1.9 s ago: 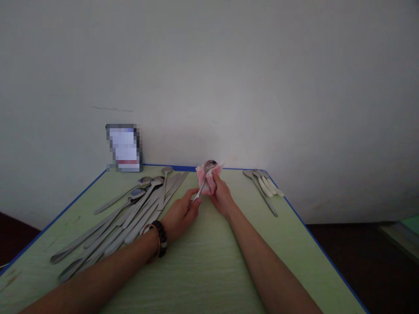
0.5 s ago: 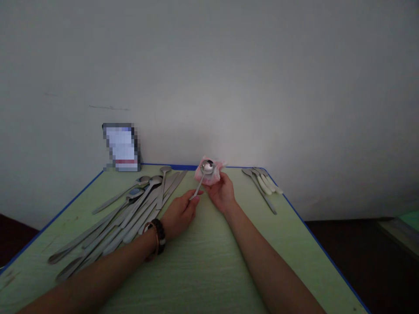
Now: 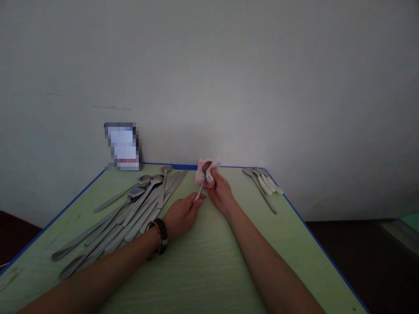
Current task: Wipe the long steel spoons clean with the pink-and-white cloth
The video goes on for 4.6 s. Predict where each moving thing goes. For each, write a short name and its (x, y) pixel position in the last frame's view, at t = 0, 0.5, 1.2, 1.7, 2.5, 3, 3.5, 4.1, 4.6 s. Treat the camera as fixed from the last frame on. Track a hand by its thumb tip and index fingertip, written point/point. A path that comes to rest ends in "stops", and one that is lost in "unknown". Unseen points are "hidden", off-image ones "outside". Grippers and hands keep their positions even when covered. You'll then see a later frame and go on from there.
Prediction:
round-bowled steel spoon: (200, 189) (204, 192) stops
left hand: (202, 199)/(206, 198) (203, 203)/(204, 194) (204, 206)/(208, 191) (207, 216)/(213, 214) stops

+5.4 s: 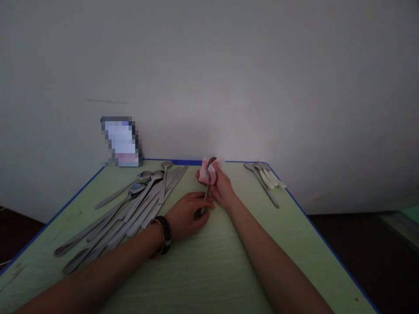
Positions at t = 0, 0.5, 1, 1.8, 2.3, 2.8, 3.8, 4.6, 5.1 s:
left hand: (207, 213)/(215, 209) (207, 213)/(215, 208) (207, 212)/(216, 208) (207, 212)/(216, 208) (207, 212)/(216, 208) (207, 212)/(216, 208) (201, 203)/(208, 204) (203, 199)/(207, 201) (204, 203)/(207, 206)
right hand: (213, 163)/(206, 161) (213, 163)/(205, 162) (214, 162)/(207, 161) (214, 161)/(208, 160) (214, 161)/(207, 161) (214, 161)/(207, 161) (215, 162)/(210, 161) (220, 161)/(216, 160) (212, 165)/(210, 164)

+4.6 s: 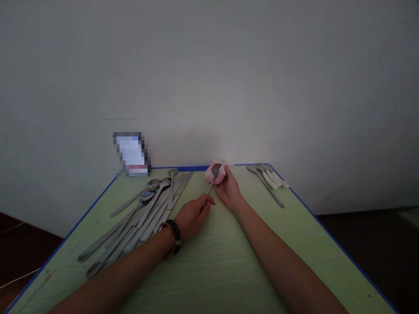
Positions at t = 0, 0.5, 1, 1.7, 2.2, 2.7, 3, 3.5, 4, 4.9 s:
left hand: (209, 203)/(213, 205) (210, 207)/(214, 209) (212, 209)/(215, 212) (210, 207)/(214, 208) (211, 208)/(215, 210) (211, 208)/(215, 211) (211, 209)/(215, 211) (211, 208)/(215, 212) (211, 209)/(215, 212) (211, 214)/(218, 219)
right hand: (223, 166)/(219, 165) (215, 170)/(214, 169) (213, 176)/(214, 174) (217, 175)/(216, 170) (216, 175)/(215, 171) (216, 178)/(216, 174) (215, 178)/(215, 174) (215, 178)/(215, 174) (214, 177)/(214, 173) (216, 168)/(213, 169)

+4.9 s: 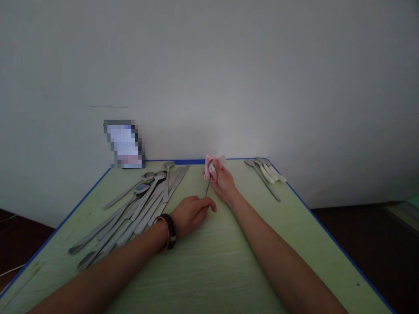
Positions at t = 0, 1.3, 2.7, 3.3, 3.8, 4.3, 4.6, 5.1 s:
round-bowled steel spoon: (208, 186) (204, 166) (201, 187) (204, 189) (196, 184) (185, 180) (188, 180) (178, 173)
pink-and-white cloth: (212, 167) hidden (205, 189) (204, 189) (203, 189) (200, 186) (202, 186) (203, 174)
left hand: (207, 207)/(214, 212) (202, 189)/(204, 199) (184, 172)/(181, 160) (193, 177)/(186, 163) (186, 168)/(186, 166) (174, 168)/(179, 163) (188, 171)/(190, 178) (172, 167)/(181, 173)

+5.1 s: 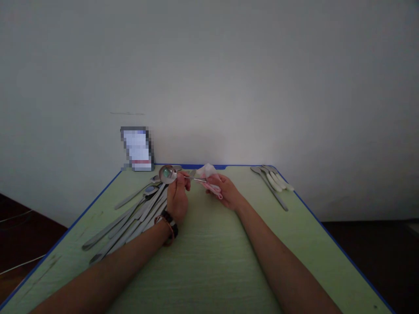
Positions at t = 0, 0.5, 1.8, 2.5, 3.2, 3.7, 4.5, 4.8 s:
round-bowled steel spoon: (187, 178) (193, 182) (195, 180) (260, 159) (269, 184) stops
pink-and-white cloth: (209, 180) (214, 169) (209, 175) (214, 178) stops
left hand: (182, 172)/(189, 178) (191, 172)/(195, 179) (195, 175)/(199, 180) (207, 196)/(213, 191) (206, 200)/(213, 195) stops
right hand: (207, 179)/(206, 179) (217, 170)/(215, 170) (201, 181)/(202, 190) (254, 157)/(250, 163) (266, 175)/(265, 178) (268, 179)/(266, 177) stops

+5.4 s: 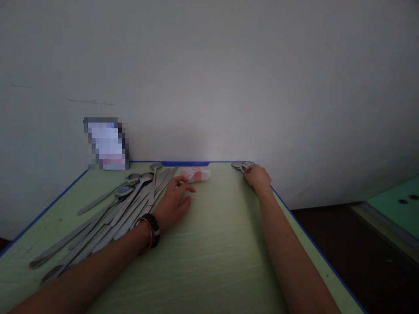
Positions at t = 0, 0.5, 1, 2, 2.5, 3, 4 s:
left hand: (188, 197)/(194, 192) (188, 197)/(195, 192) (189, 197)/(195, 192) (188, 197)/(195, 192) (188, 197)/(195, 193) (188, 197)/(195, 193) (137, 184)/(129, 179)
right hand: (247, 176)/(245, 171) (246, 175)/(245, 173) (245, 174)/(243, 173) (245, 175)/(244, 173) (246, 174)/(246, 174) (245, 173)/(246, 171) (195, 178)/(194, 173)

